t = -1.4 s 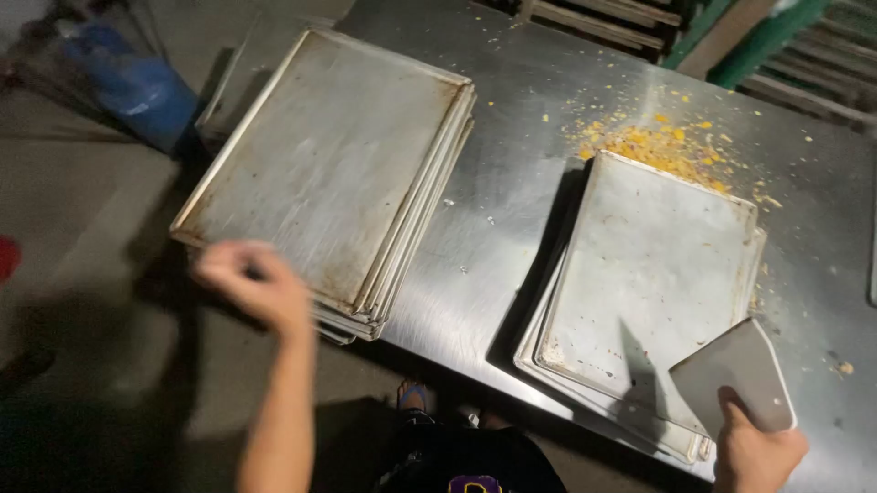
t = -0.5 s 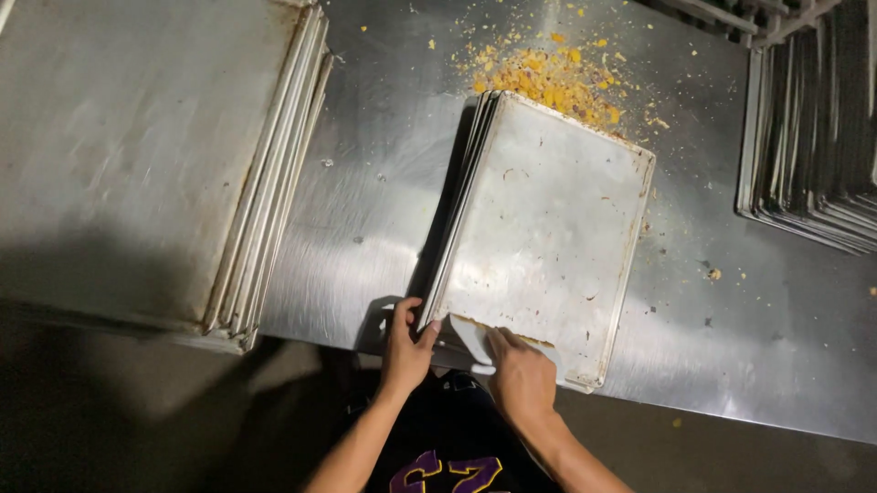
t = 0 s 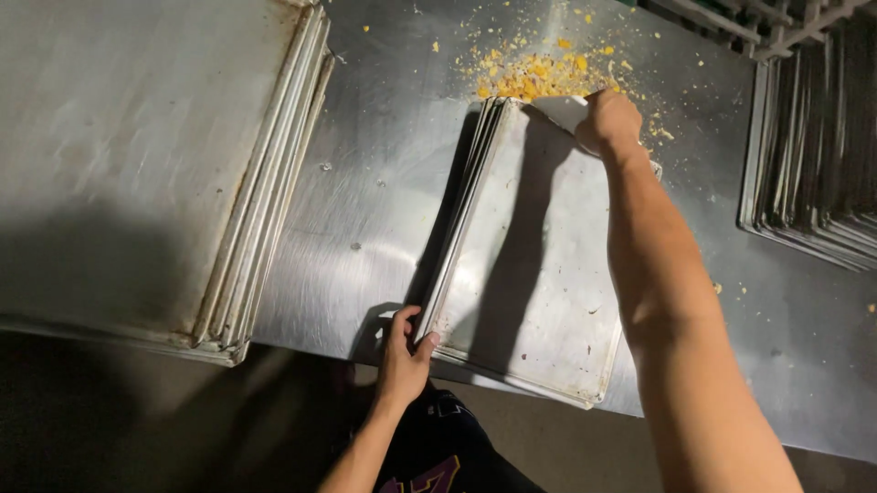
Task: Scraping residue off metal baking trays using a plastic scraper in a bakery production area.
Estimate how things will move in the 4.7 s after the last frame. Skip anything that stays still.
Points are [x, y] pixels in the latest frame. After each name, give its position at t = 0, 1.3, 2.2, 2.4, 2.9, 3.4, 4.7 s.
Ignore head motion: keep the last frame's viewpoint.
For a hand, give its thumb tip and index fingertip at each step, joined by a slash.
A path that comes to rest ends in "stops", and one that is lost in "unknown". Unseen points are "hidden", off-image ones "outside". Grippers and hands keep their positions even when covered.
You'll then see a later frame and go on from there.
white plastic scraper: [562, 114] [575, 111] [555, 246] [600, 147] [598, 152] [534, 124] [619, 365]
metal baking tray: [541, 249] [535, 250] [534, 245] [534, 247] [527, 257] [528, 255] [511, 272]
left hand: [434, 333]/[417, 308] [429, 341]/[405, 312] [427, 340]/[403, 321] [428, 339]/[403, 320] [424, 340]/[399, 323] [421, 339]/[397, 343] [400, 355]/[385, 348]
right hand: [594, 123]/[587, 106] [599, 132]/[592, 111] [579, 265]/[570, 245] [621, 151]/[614, 144] [620, 157]/[613, 146] [557, 136]/[553, 132] [634, 377]/[639, 365]

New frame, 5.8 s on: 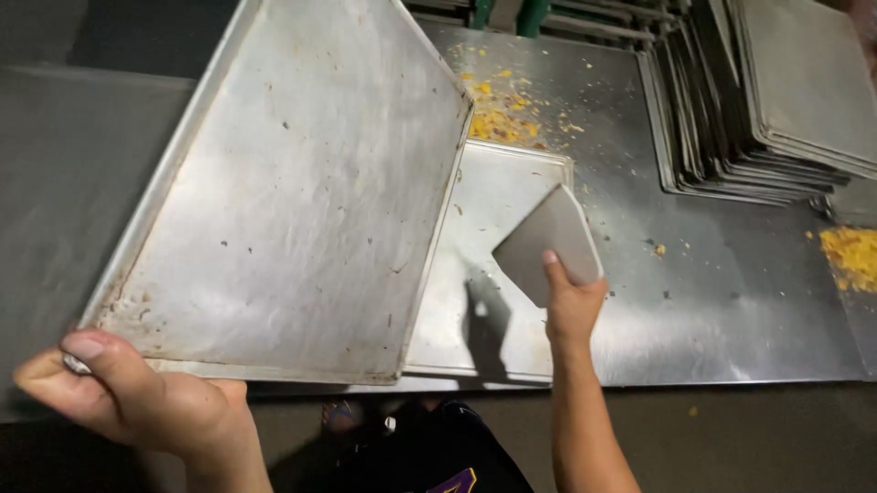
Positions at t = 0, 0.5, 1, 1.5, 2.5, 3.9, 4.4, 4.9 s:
white plastic scraper: [551, 248] [597, 282] [527, 293] [454, 351] [454, 158] [482, 351] [466, 117] [508, 339]
metal baking tray: [302, 185] [111, 302] [135, 238] stops
metal baking tray: [473, 260] [473, 260] [473, 260] [473, 260] [460, 211] stops
left hand: [92, 341]/[115, 363] outside outside [405, 331]/[394, 312] [402, 326]/[395, 323] [401, 333]/[393, 335] [395, 334]/[387, 336] [399, 336]/[395, 349]
right hand: [547, 252]/[555, 243] [590, 293]/[611, 280] [536, 316]/[536, 284] [490, 360]/[459, 339] [474, 160]/[479, 165] [508, 368]/[479, 336] [489, 129]/[483, 122] [537, 342]/[514, 320]

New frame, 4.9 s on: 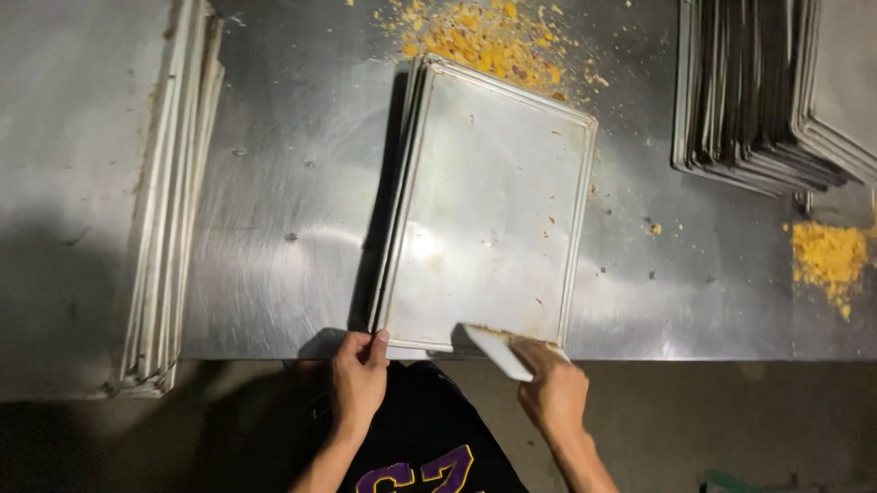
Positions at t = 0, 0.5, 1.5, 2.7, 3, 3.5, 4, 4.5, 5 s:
white plastic scraper: [504, 351] [516, 176] [583, 94] [677, 297] [606, 283] [518, 310] [463, 338] [461, 330] [464, 253]
metal baking tray: [486, 208] [490, 197] [472, 221] outside [34, 141] outside stops
left hand: [384, 331]/[375, 343] [379, 337]/[376, 351] [353, 318]/[346, 328] outside outside [65, 337]/[36, 335] [413, 314]/[391, 292] stops
right hand: [535, 358]/[514, 332] [543, 203]/[532, 190] [586, 115]/[593, 108] [665, 298]/[692, 288] [600, 293]/[622, 280] [533, 347]/[518, 305] [493, 355]/[466, 326] [489, 345]/[462, 317] [488, 253]/[469, 245]

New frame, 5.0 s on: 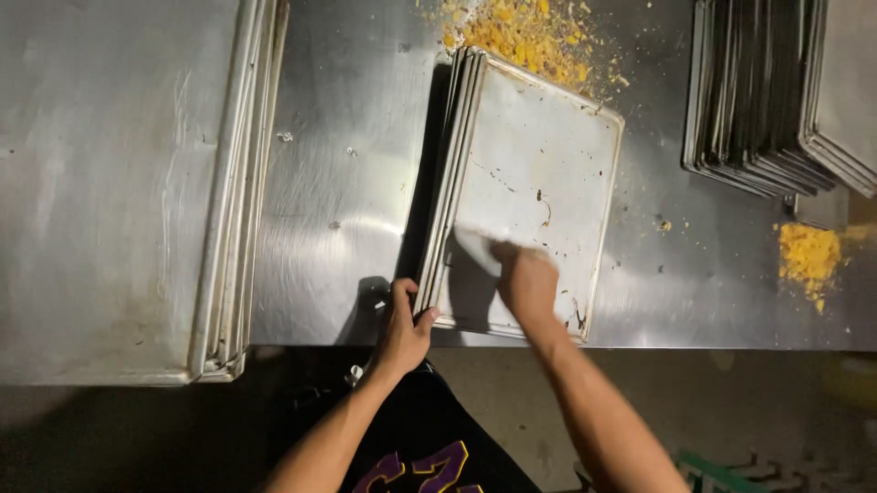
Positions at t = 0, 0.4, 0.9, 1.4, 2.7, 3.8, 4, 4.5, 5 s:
white plastic scraper: [488, 249] [505, 182] [560, 78] [534, 352] [612, 256] [631, 278] [525, 329] [515, 264] [504, 294]
left hand: [435, 304]/[415, 285] [438, 300]/[418, 277] [428, 299]/[409, 277] [431, 315]/[403, 275] [437, 262]/[407, 240] [388, 312]/[346, 278] [423, 326]/[411, 339] [441, 316]/[442, 330] [437, 315]/[438, 327]
right hand: [512, 251]/[493, 242] [533, 194]/[517, 184] [574, 99]/[568, 84] [552, 374]/[535, 341] [636, 259]/[615, 245] [635, 307]/[636, 273] [561, 355]/[539, 324] [545, 281]/[529, 259] [537, 308]/[521, 285]

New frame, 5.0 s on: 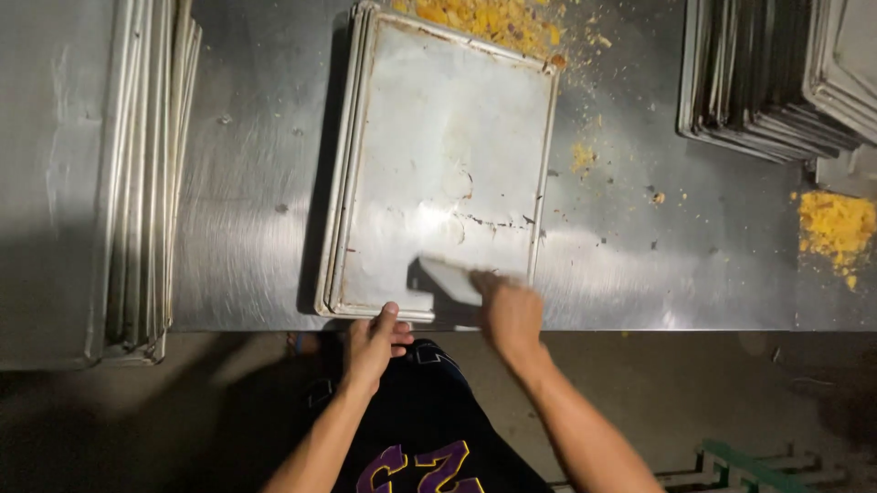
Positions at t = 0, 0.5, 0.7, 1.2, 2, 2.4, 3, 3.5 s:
white plastic scraper: [458, 281] [455, 310] [464, 158] [480, 62] [465, 211] [491, 5] [386, 230] [539, 2]
left hand: [392, 309]/[400, 321] [387, 314]/[394, 324] [385, 314]/[393, 325] [379, 313]/[387, 324] [381, 310]/[388, 322] [371, 307]/[378, 316] [336, 307]/[336, 313] [318, 325]/[314, 321]
right hand: [495, 293]/[475, 270] [492, 306]/[469, 288] [497, 169]/[483, 153] [518, 82]/[500, 65] [504, 218]/[485, 194] [509, 43]/[504, 22] [411, 232]/[394, 217] [535, 26]/[547, 7]

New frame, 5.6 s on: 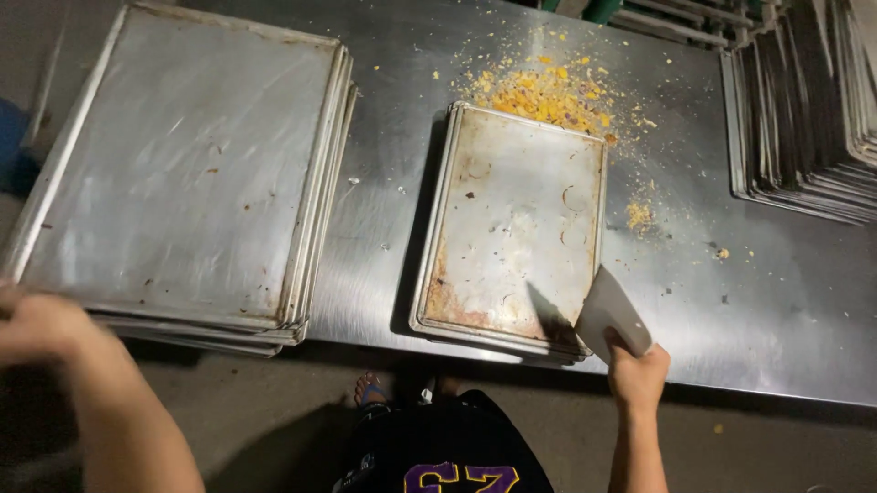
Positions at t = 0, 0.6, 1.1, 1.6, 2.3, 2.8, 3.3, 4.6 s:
white plastic scraper: [612, 316] [512, 327] [473, 305] [479, 334] [482, 337] [473, 249] [474, 244] [500, 273]
right hand: [611, 340]/[614, 328] [535, 331]/[509, 319] [501, 313]/[485, 302] [510, 334]/[495, 324] [496, 347]/[472, 322] [488, 253]/[488, 254] [487, 261]/[484, 258] [509, 287]/[512, 290]

